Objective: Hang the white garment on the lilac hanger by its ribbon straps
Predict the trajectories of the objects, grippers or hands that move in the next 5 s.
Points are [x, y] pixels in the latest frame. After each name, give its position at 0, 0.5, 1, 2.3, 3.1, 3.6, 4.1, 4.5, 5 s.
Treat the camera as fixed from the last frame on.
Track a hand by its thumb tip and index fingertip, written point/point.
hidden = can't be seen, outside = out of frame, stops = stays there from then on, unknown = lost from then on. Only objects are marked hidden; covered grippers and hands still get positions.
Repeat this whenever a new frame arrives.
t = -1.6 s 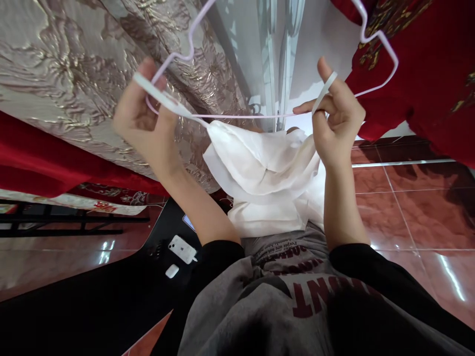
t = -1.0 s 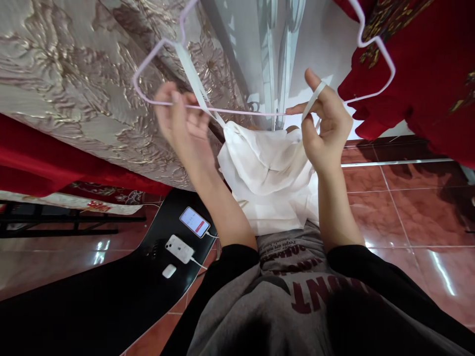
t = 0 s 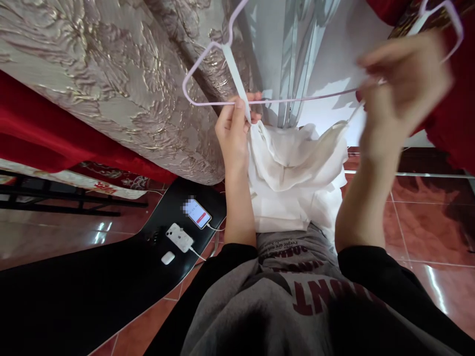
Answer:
lilac hanger: [315, 97] [298, 108] [291, 108] [316, 105] [292, 114] [288, 113] [280, 109] [301, 109] [317, 95]
white garment with ribbon straps: [295, 178] [293, 178] [281, 177] [300, 177] [284, 177] [284, 173] [285, 177] [302, 177] [294, 178]
left hand: [239, 103]/[249, 101] [226, 115]/[193, 75] [177, 106]/[173, 86] [237, 102]/[248, 102] unknown

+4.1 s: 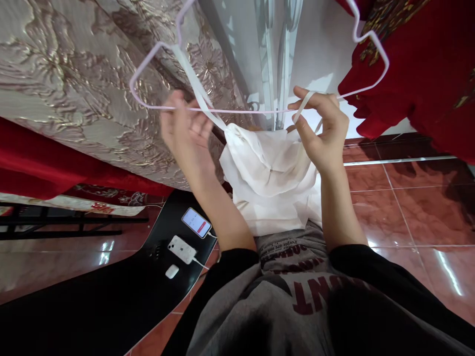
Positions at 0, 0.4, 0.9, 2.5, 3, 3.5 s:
lilac hanger: [260, 112] [280, 110] [292, 96] [276, 109] [289, 110] [295, 105]
white garment with ribbon straps: [273, 178] [290, 177] [281, 178] [277, 177] [283, 177] [282, 180]
left hand: [176, 91]/[177, 86] [206, 96]/[214, 102] [230, 109]/[234, 114] [202, 101]/[203, 104] [197, 99]/[202, 105] [214, 105]/[215, 106]
right hand: [295, 116]/[294, 91] [385, 78]/[420, 36] [303, 97]/[296, 84] [344, 20]/outside [416, 49]/[441, 4] [331, 98]/[327, 81]

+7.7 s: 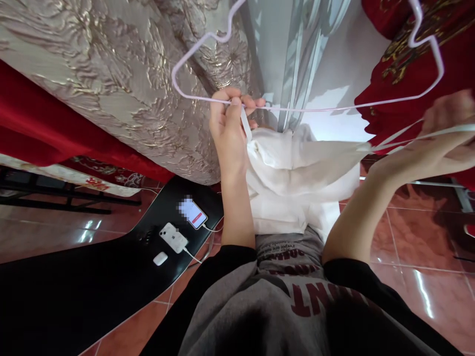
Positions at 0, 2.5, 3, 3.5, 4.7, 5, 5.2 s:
lilac hanger: [308, 110] [323, 101] [316, 112] [317, 109] [308, 112] stops
white garment with ribbon straps: [297, 181] [293, 182] [288, 176] [296, 179] [290, 181] [283, 177] [286, 178]
left hand: [237, 97]/[239, 95] [257, 105]/[268, 109] unknown

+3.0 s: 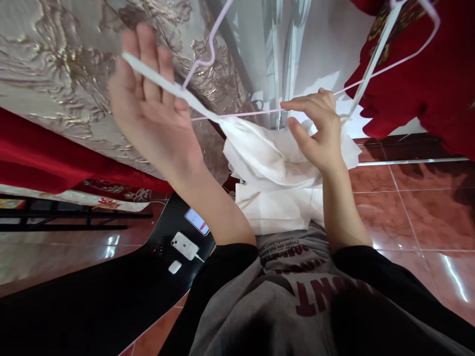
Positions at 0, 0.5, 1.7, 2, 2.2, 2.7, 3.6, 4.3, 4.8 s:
lilac hanger: [297, 106] [296, 103] [289, 107] [285, 110] [285, 111] [277, 107] [300, 102] [284, 111] [275, 109]
white garment with ribbon straps: [278, 175] [285, 177] [281, 180] [273, 177] [276, 178] [282, 178] [289, 180] [278, 178] [277, 178]
right hand: [287, 122]/[279, 110] [347, 104]/[365, 61] [310, 99]/[309, 88] [313, 101]/[311, 93] [312, 104]/[310, 97] [301, 116]/[303, 105] [397, 36]/outside [291, 121]/[282, 112] [285, 128]/[275, 110]

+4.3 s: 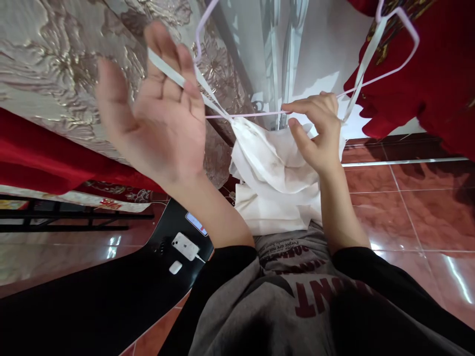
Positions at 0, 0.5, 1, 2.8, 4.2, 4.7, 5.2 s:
lilac hanger: [282, 112] [273, 110] [282, 114] [267, 115] [291, 110] [289, 98] [296, 111]
white garment with ribbon straps: [276, 178] [276, 178] [282, 179] [267, 181] [290, 177] [276, 182] [279, 177]
left hand: [142, 73]/[179, 51] [216, 105]/[220, 96] [217, 106]/[216, 104] [151, 120]/[137, 111] [198, 103]/[211, 111] [220, 115]/[235, 122] [139, 97]/[145, 74]
right hand: [289, 122]/[280, 113] [284, 129]/[273, 111] [351, 93]/[335, 84] [329, 94]/[299, 110] [421, 29]/[403, 16] [291, 112]/[287, 99] [291, 117]/[283, 117]

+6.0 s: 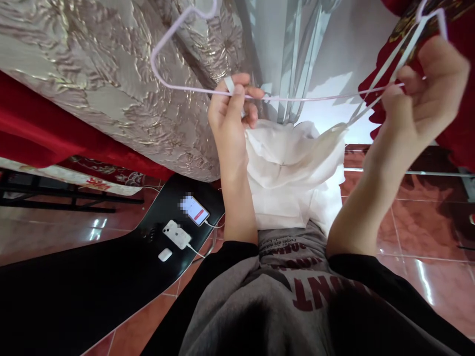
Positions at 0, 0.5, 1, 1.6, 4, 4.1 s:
lilac hanger: [304, 99] [309, 102] [320, 102] [307, 106] [306, 104] [311, 104]
white garment with ribbon straps: [295, 173] [294, 175] [297, 175] [285, 176] [287, 169] [288, 171]
left hand: [240, 87]/[249, 84] [238, 88]/[246, 86] [247, 93]/[255, 90] [161, 78]/[153, 60] unknown
right hand: [381, 100]/[410, 53] [413, 4]/outside unknown

